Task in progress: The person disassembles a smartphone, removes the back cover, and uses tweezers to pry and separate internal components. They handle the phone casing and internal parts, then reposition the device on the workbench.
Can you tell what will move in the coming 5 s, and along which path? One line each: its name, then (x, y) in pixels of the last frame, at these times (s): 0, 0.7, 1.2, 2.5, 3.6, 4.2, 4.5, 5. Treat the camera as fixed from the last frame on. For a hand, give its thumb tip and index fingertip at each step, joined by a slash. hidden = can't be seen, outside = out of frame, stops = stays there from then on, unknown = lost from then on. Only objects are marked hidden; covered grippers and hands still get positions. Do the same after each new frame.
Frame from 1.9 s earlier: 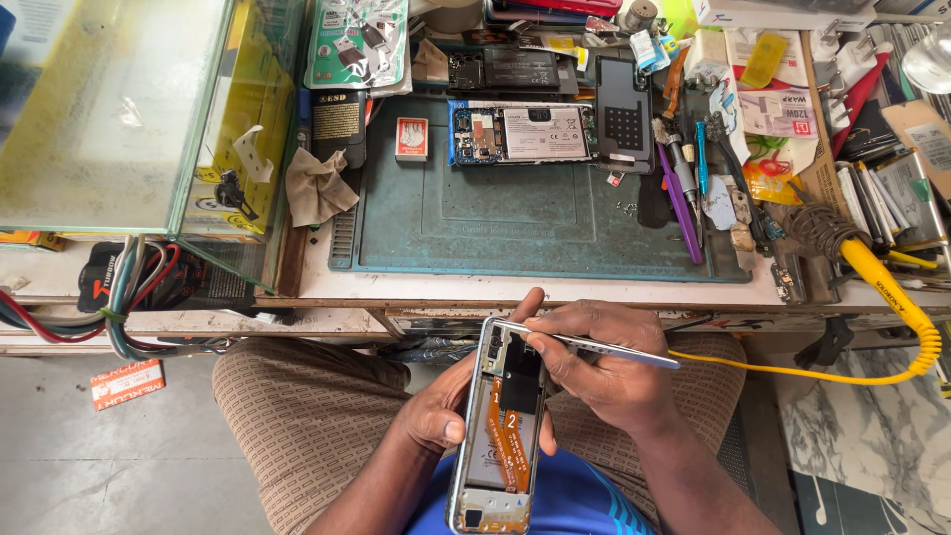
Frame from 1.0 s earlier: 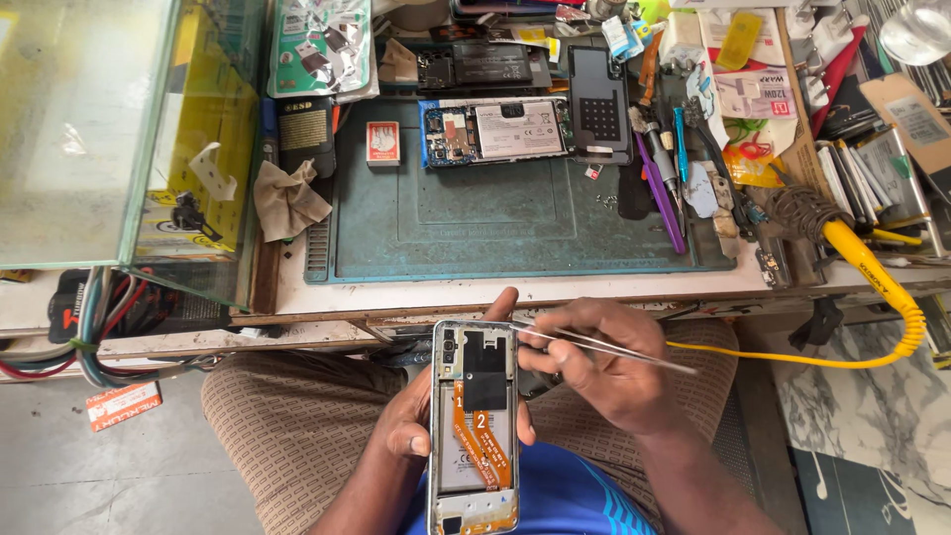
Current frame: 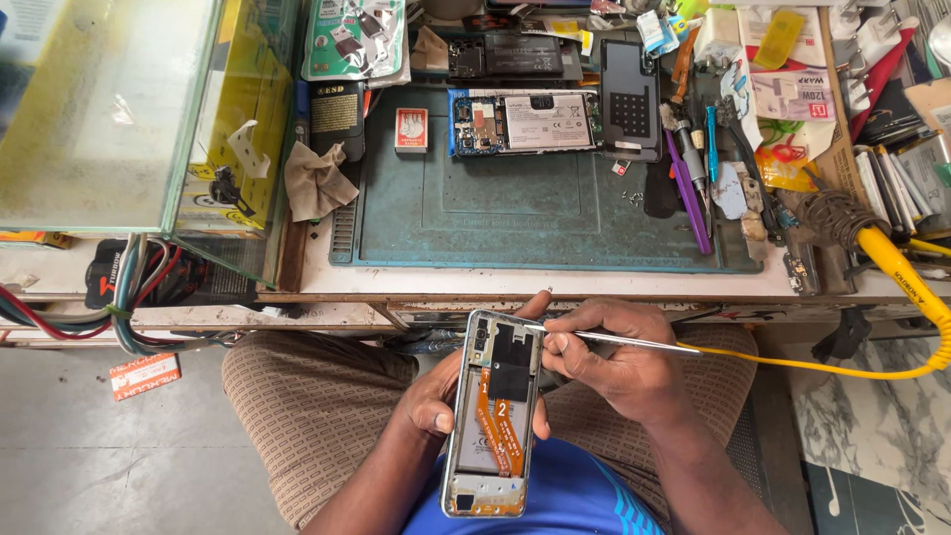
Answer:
opened silver smartphone frame: (493, 415) (493, 409) (480, 384) (499, 418) (493, 419) (508, 429) (512, 429) (523, 415)
metal tweezers: (617, 340) (646, 377) (595, 485) (610, 370) (625, 360) (596, 362) (596, 359) (614, 354)
left hand: (447, 424)/(539, 304) (451, 423)/(530, 287) (437, 406)/(510, 255) (453, 431)/(526, 286) (443, 425)/(535, 289) (467, 445)/(554, 314) (472, 443)/(553, 316) (495, 439)/(539, 290)
right hand: (560, 341)/(554, 330) (575, 365)/(572, 353) (550, 502)/(540, 474) (574, 361)/(566, 327) (581, 344)/(583, 340) (543, 352)/(550, 342) (546, 355)/(550, 343) (569, 361)/(559, 326)

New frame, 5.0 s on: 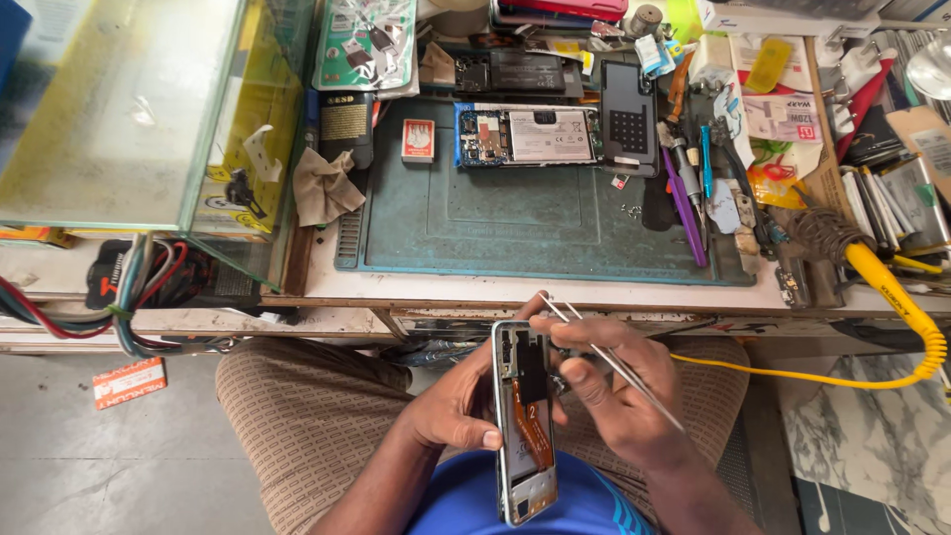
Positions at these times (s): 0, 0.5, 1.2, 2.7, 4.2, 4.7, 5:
opened silver smartphone frame: (525, 422) (545, 406) (540, 383) (524, 384) (518, 379) (520, 345) (539, 339)
metal tweezers: (615, 363) (621, 363) (629, 353) (617, 353) (615, 357) (618, 353) (639, 349)
left hand: (498, 445)/(539, 300) (547, 445)/(536, 282) (566, 421)/(520, 275) (561, 389)/(490, 269) (516, 342)/(487, 270) (491, 343)/(457, 256) (498, 347)/(470, 265)
right hand: (571, 369)/(561, 334) (553, 394)/(571, 328) (569, 367)/(587, 325) (563, 365)/(576, 327) (558, 371)/(570, 328) (558, 366)/(576, 326) (578, 360)/(603, 323)

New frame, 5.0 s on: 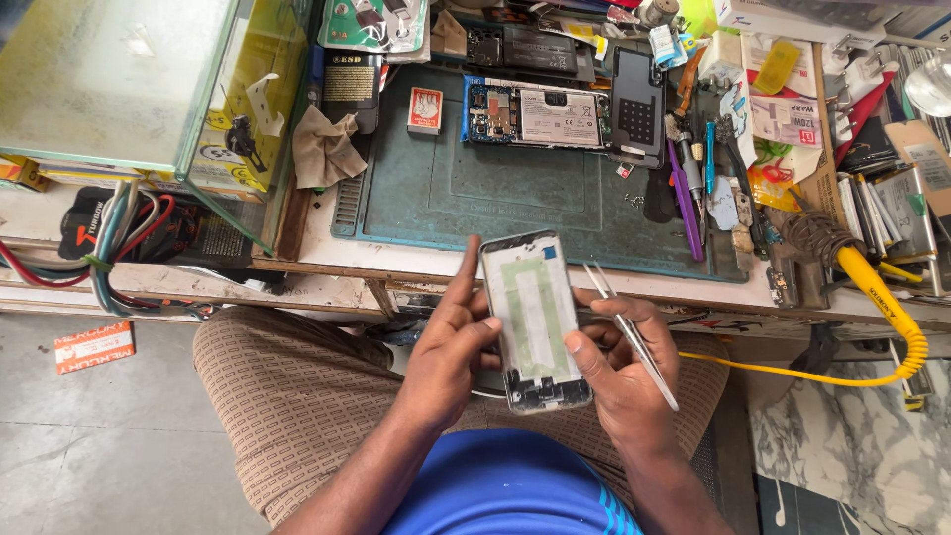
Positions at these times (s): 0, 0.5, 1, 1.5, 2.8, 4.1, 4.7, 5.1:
opened silver smartphone frame: (535, 321) (546, 298) (536, 335) (521, 251) (508, 238) stops
metal tweezers: (633, 337) (644, 325) (654, 306) (642, 271) (605, 246) (639, 244) (647, 240) (635, 248)
left hand: (494, 326)/(469, 243) (515, 344)/(510, 281) (497, 338)/(509, 285) (467, 248)/(449, 176) (502, 284)/(487, 200) (477, 274)/(449, 191) (494, 277)/(442, 183) (493, 276)/(449, 188)
right hand: (572, 345)/(599, 309) (591, 323)/(617, 289) (606, 305)/(621, 282) (591, 265)/(603, 248) (570, 233)/(581, 219) (611, 228)/(610, 197) (620, 230)/(629, 187) (606, 232)/(609, 195)

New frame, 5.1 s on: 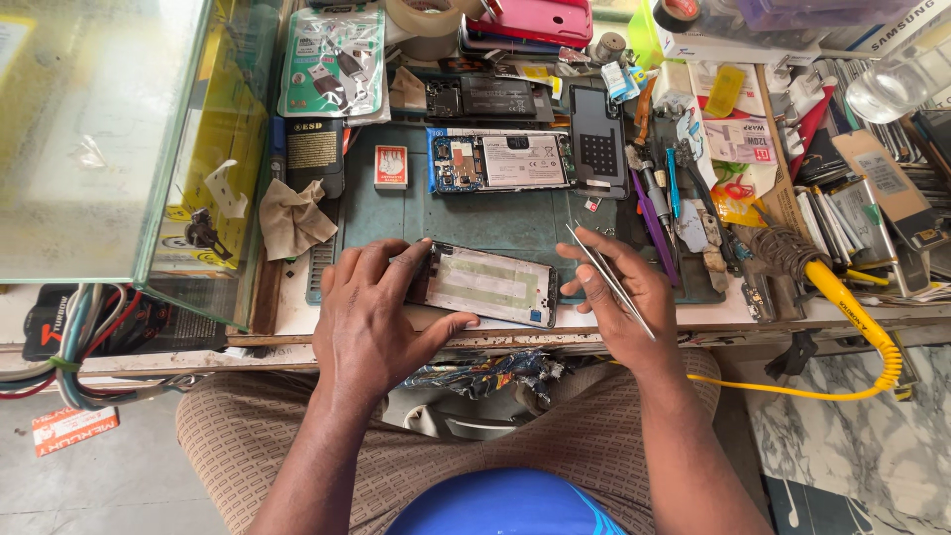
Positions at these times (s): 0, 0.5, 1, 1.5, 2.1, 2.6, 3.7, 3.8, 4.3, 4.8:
metal tweezers: (611, 281) (655, 303) (711, 341) (628, 282) (619, 287) (610, 283) (601, 275) (627, 263) (601, 300) (607, 306)
left hand: (474, 326)/(420, 242) (477, 325)/(419, 240) (476, 324)/(424, 244) (499, 332)/(451, 243) (518, 326)/(460, 246) (518, 332)/(460, 250) (514, 337)/(471, 250) (509, 337)/(469, 250) (465, 337)/(466, 243) (475, 351)/(471, 247)
right hand: (580, 269)/(580, 231) (619, 278)/(610, 237) (711, 362)/(676, 293) (611, 268)/(596, 240) (594, 277)/(592, 258) (582, 284)/(577, 265) (578, 276)/(585, 268) (595, 261)/(598, 252) (575, 296)/(562, 279) (575, 296)/(569, 286)

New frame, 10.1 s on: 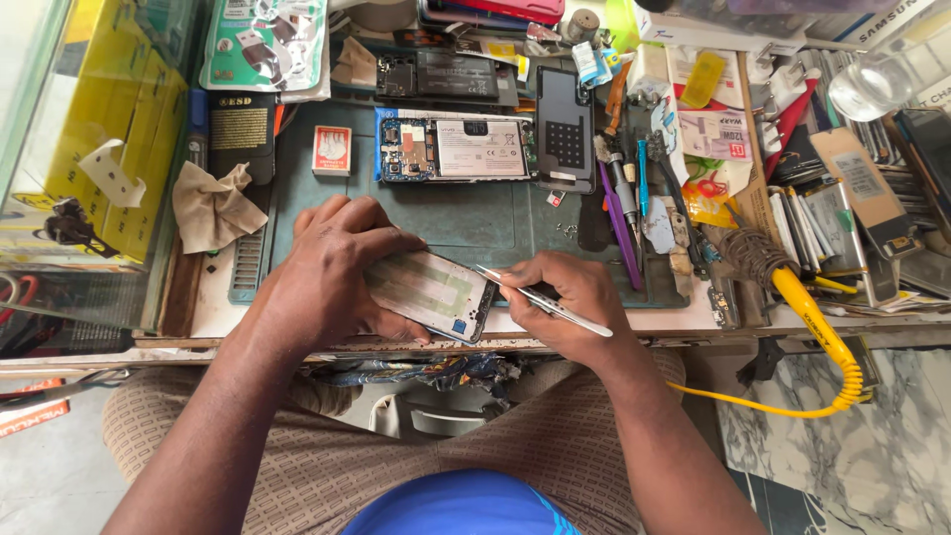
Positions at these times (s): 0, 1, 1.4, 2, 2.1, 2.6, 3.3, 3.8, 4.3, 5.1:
metal tweezers: (544, 300) (533, 301) (545, 305) (547, 305) (543, 307) (542, 317) (535, 317) (543, 300) (553, 309) (555, 311)
right hand: (503, 293)/(517, 281) (494, 298)/(508, 283) (505, 293)/(519, 285) (506, 296)/(520, 288) (504, 299)/(517, 288) (508, 308)/(515, 294) (494, 304)/(504, 298) (503, 291)/(518, 284) (515, 298)/(525, 292) (513, 297)/(527, 294)

